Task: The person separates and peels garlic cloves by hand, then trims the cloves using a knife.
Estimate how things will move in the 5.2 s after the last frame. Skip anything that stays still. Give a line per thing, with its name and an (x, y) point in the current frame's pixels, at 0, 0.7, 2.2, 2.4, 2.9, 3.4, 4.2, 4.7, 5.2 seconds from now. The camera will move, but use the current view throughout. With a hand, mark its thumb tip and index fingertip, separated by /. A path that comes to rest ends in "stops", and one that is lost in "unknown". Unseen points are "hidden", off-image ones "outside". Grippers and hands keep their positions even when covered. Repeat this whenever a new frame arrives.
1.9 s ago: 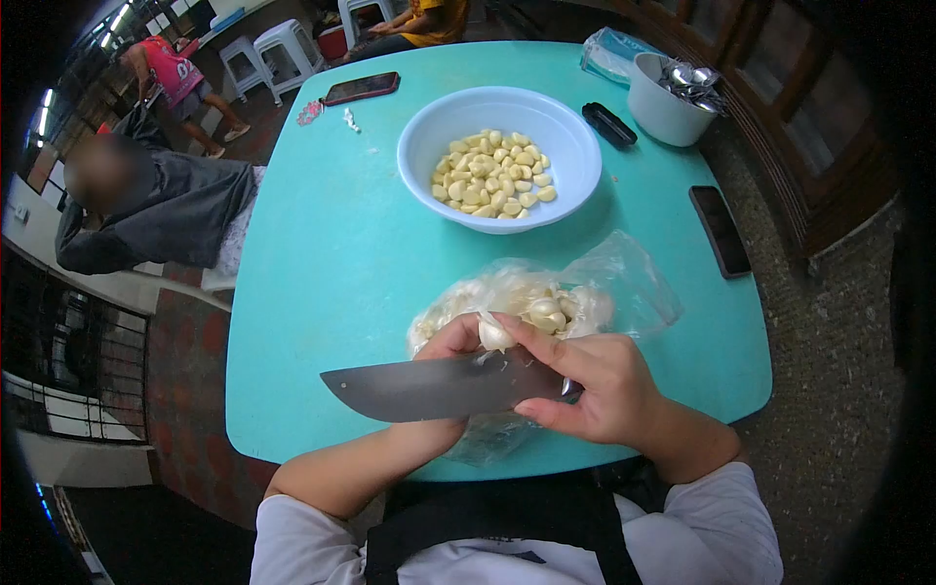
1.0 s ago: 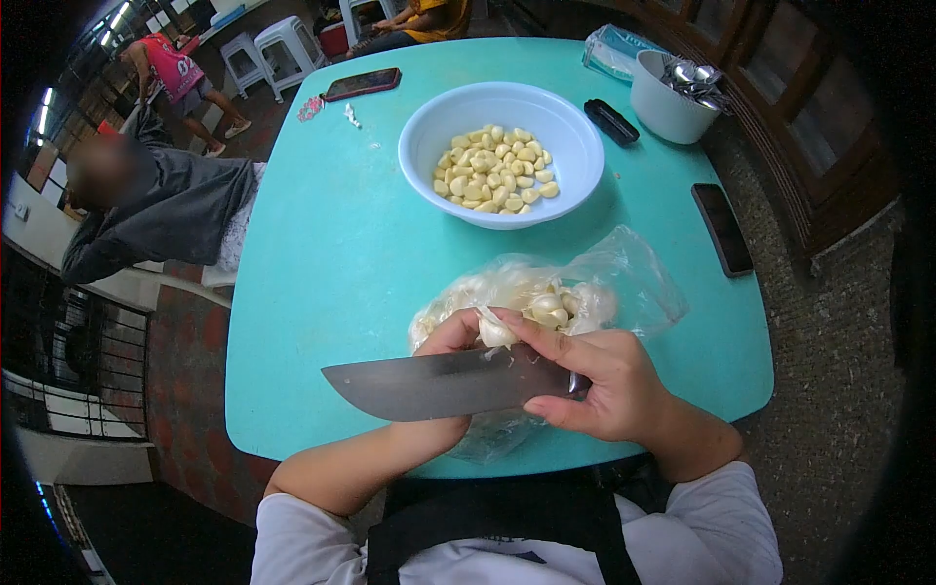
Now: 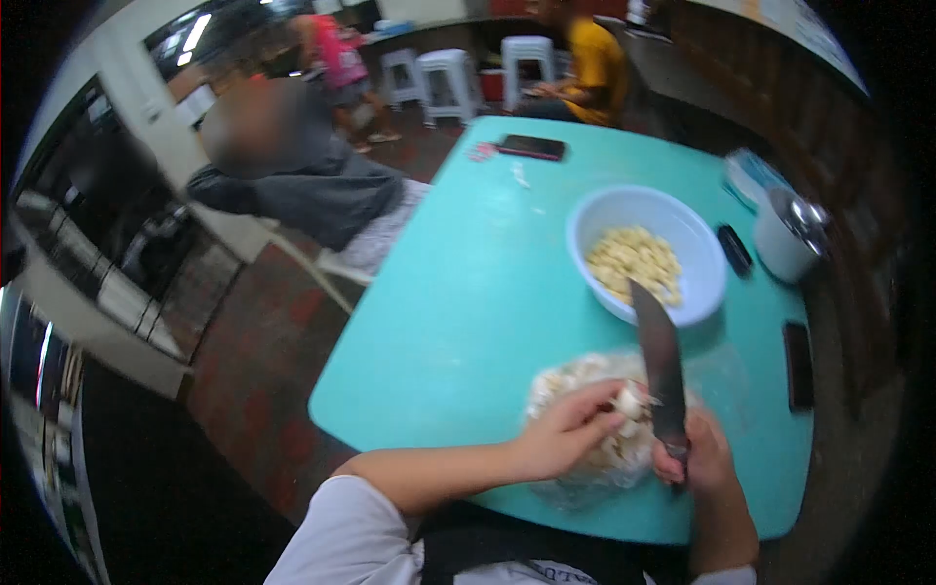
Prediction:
large kitchen knife: (664, 380) (609, 395) (676, 374) (671, 397) (668, 419) (648, 433) (594, 433) (602, 429) (607, 449)
garlic clove: (630, 401) hidden (629, 413) (637, 424) hidden hidden (631, 407) (630, 417) (630, 428)
left hand: (624, 421)/(642, 388) (620, 428)/(640, 399) (628, 426)/(648, 397) (628, 434)/(649, 410) (624, 427)/(639, 410) (629, 448)/(640, 414) (625, 432)/(637, 404) (614, 436)/(632, 414) (616, 455)/(630, 438)
right hand: (689, 413)/(656, 453) (641, 443)/(637, 405) (688, 431)/(704, 371) (684, 451)/(707, 382) (686, 460)/(707, 400) (670, 479)/(692, 388) (627, 472)/(654, 390) (628, 470)/(643, 401) (642, 479)/(640, 418)

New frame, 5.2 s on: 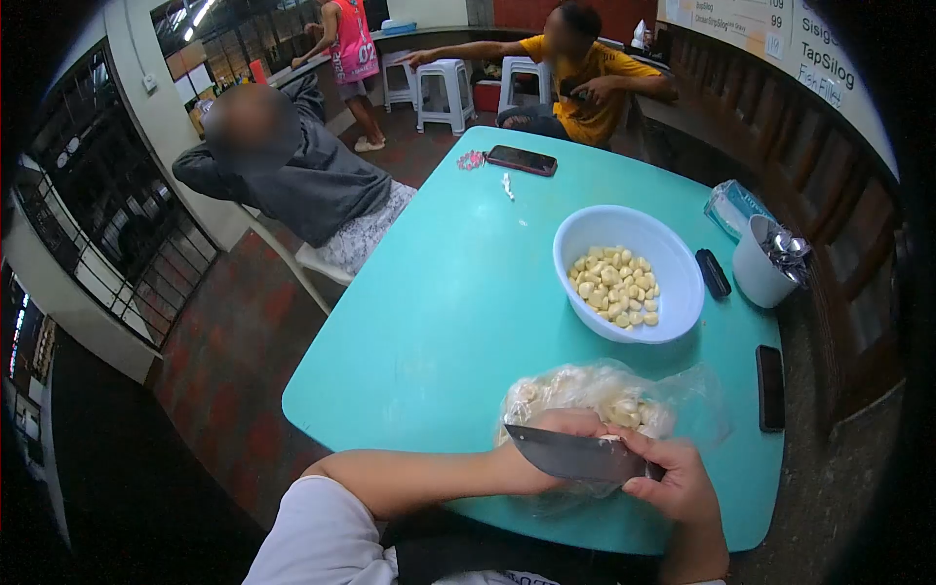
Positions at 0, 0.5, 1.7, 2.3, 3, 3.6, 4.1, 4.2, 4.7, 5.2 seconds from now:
large kitchen knife: (588, 458) (603, 415) (649, 389) (650, 376) (615, 405) (644, 390) (589, 416) (588, 418) (579, 439) (579, 431)
garlic clove: (610, 439) (608, 437) (616, 415) (612, 422) (606, 432) (610, 403) (604, 399) (605, 400) (608, 413) (607, 409)
left hand: (596, 465)/(609, 449) (604, 453)/(613, 438) (611, 430)/(623, 402) (604, 418)/(615, 420) (609, 428)/(619, 414) (603, 417)/(612, 385) (596, 424)/(602, 383) (595, 426)/(603, 386) (599, 423)/(610, 393) (596, 421)/(607, 393)
right hand: (622, 487)/(620, 429) (641, 455)/(620, 422) (678, 437)/(631, 452) (663, 437)/(646, 395) (644, 454)/(625, 411) (670, 445)/(666, 400) (629, 469)/(627, 417) (629, 469)/(628, 416) (618, 481)/(632, 413) (616, 473)/(629, 408)

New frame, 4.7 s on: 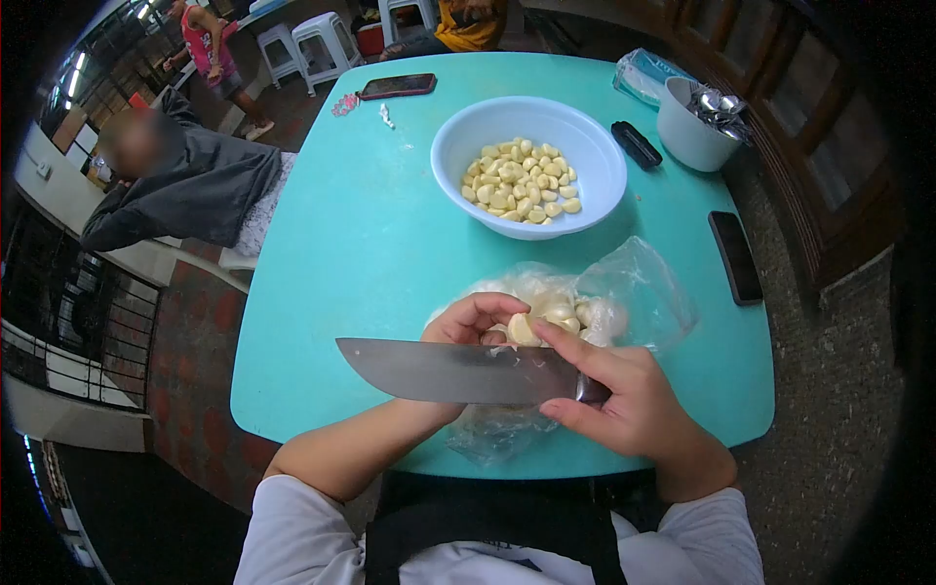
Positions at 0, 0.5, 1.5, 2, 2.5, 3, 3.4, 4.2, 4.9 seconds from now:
large kitchen knife: (483, 373) (481, 363) (495, 352) (502, 350) (517, 329) (498, 363) (504, 359) (497, 400) (508, 392)
garlic clove: (524, 329) (519, 324) (520, 320) (520, 325) (521, 325) (523, 324) (525, 324) (538, 342) (537, 345)
left hand: (514, 344)/(520, 304) (507, 343)/(516, 305) (514, 352)/(518, 303) (513, 352)/(513, 319) (515, 353)/(521, 314) (510, 342)/(517, 308) (505, 337)/(523, 317) (523, 359)/(545, 330) (520, 358)/(543, 328)
right hand: (551, 415)/(545, 325) (548, 404)/(540, 320) (550, 392)/(531, 321) (552, 396)/(532, 325) (568, 379)/(546, 322) (550, 400)/(531, 326) (555, 401)/(536, 333) (559, 431)/(539, 349) (560, 424)/(540, 344)

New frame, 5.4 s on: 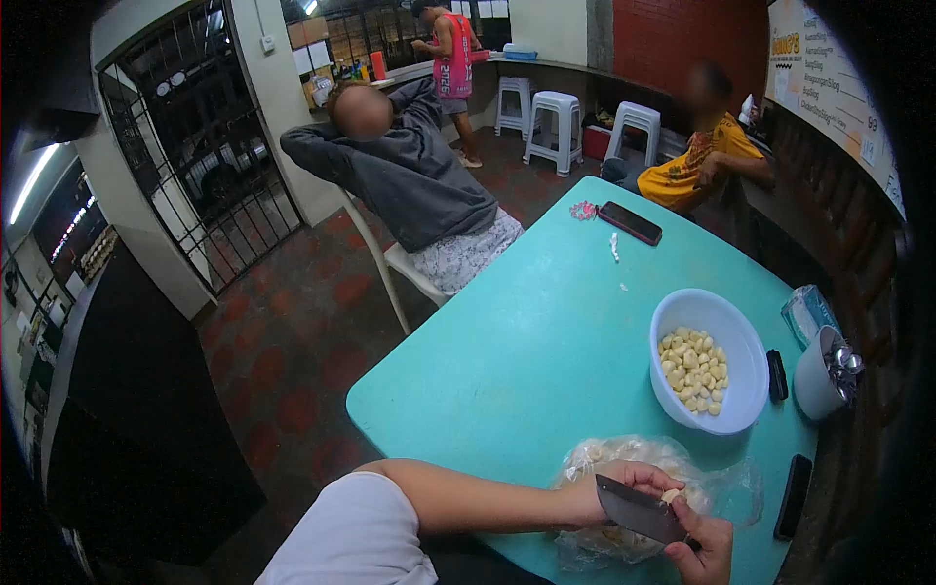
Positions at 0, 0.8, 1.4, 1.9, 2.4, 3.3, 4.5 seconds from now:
large kitchen knife: (646, 513) (706, 476) (700, 480) (700, 482) (684, 491) (741, 453) (709, 451)
garlic clove: (671, 496) (668, 502) (659, 506) (658, 511) (654, 515) (658, 510) (666, 471)
left hand: (653, 506)/(681, 487) (661, 501)/(668, 503) (656, 520)/(665, 513) (657, 532)/(653, 517) (657, 537)/(647, 525) (656, 525)/(667, 511) (666, 466)/(669, 463)
right hand: (666, 549)/(682, 496) (666, 528)/(722, 467) (668, 525)/(722, 465) (670, 525)/(721, 468) (666, 525)/(718, 466) (687, 520)/(742, 459) (691, 512)/(741, 455)

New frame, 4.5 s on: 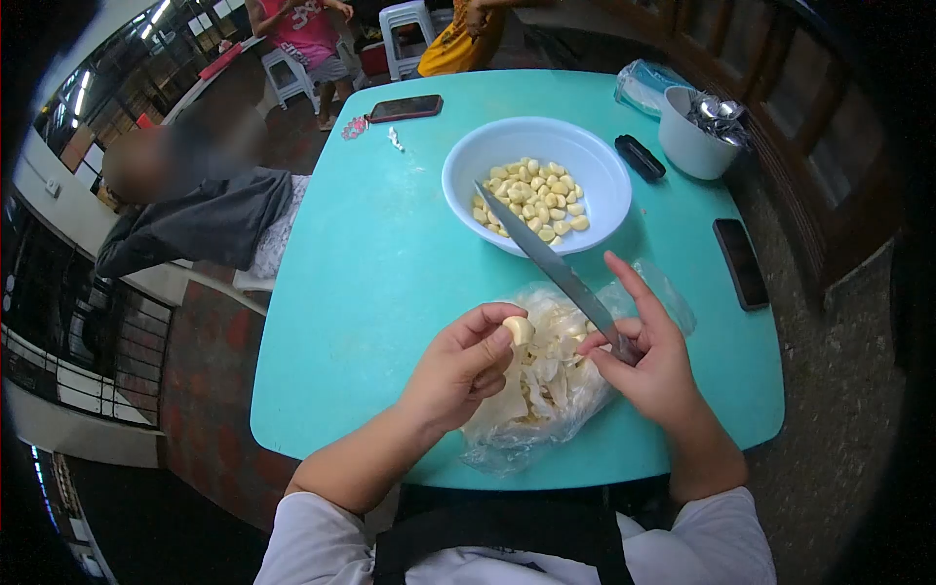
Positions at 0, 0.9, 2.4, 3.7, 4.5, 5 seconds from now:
large kitchen knife: (567, 278) (623, 237) (515, 358) (504, 364) (505, 374) (539, 345)
garlic clove: hidden (491, 254) (523, 326) hidden hidden (529, 357)
left hand: (507, 327)/(520, 319) (495, 239)/(495, 199) (538, 331)/(535, 304) (539, 370)/(525, 305) (529, 362)/(524, 311) (531, 376)/(520, 308)
right hand: (594, 354)/(615, 261) (630, 328)/(622, 273) (573, 402)/(569, 324) (563, 404)/(549, 338) (556, 413)/(542, 347) (570, 385)/(550, 344)

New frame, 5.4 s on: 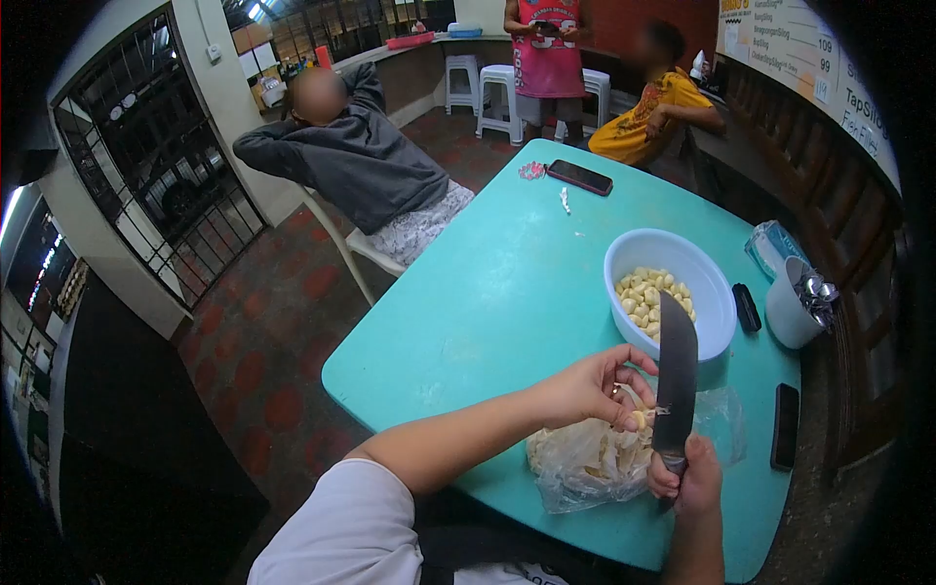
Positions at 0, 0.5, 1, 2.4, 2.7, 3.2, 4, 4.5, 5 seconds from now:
large kitchen knife: (674, 395) (658, 402) (660, 405) (660, 386) (623, 428) (616, 436) (651, 384) (680, 368) (625, 411)
left hand: (632, 424)/(650, 375) (647, 408)/(656, 392) (642, 423)/(650, 401) (641, 402)/(654, 395) (637, 405)/(648, 399) (639, 410)/(647, 403) (644, 409)/(653, 398) (646, 429)/(660, 389) (643, 414)/(638, 400)
right hand: (700, 431)/(658, 451) (669, 449)/(680, 402) (684, 448)/(650, 457) (685, 437)/(678, 412) (661, 466)/(668, 415) (656, 476)/(666, 419) (677, 450)/(657, 427) (692, 435)/(681, 408) (651, 459)/(664, 406)

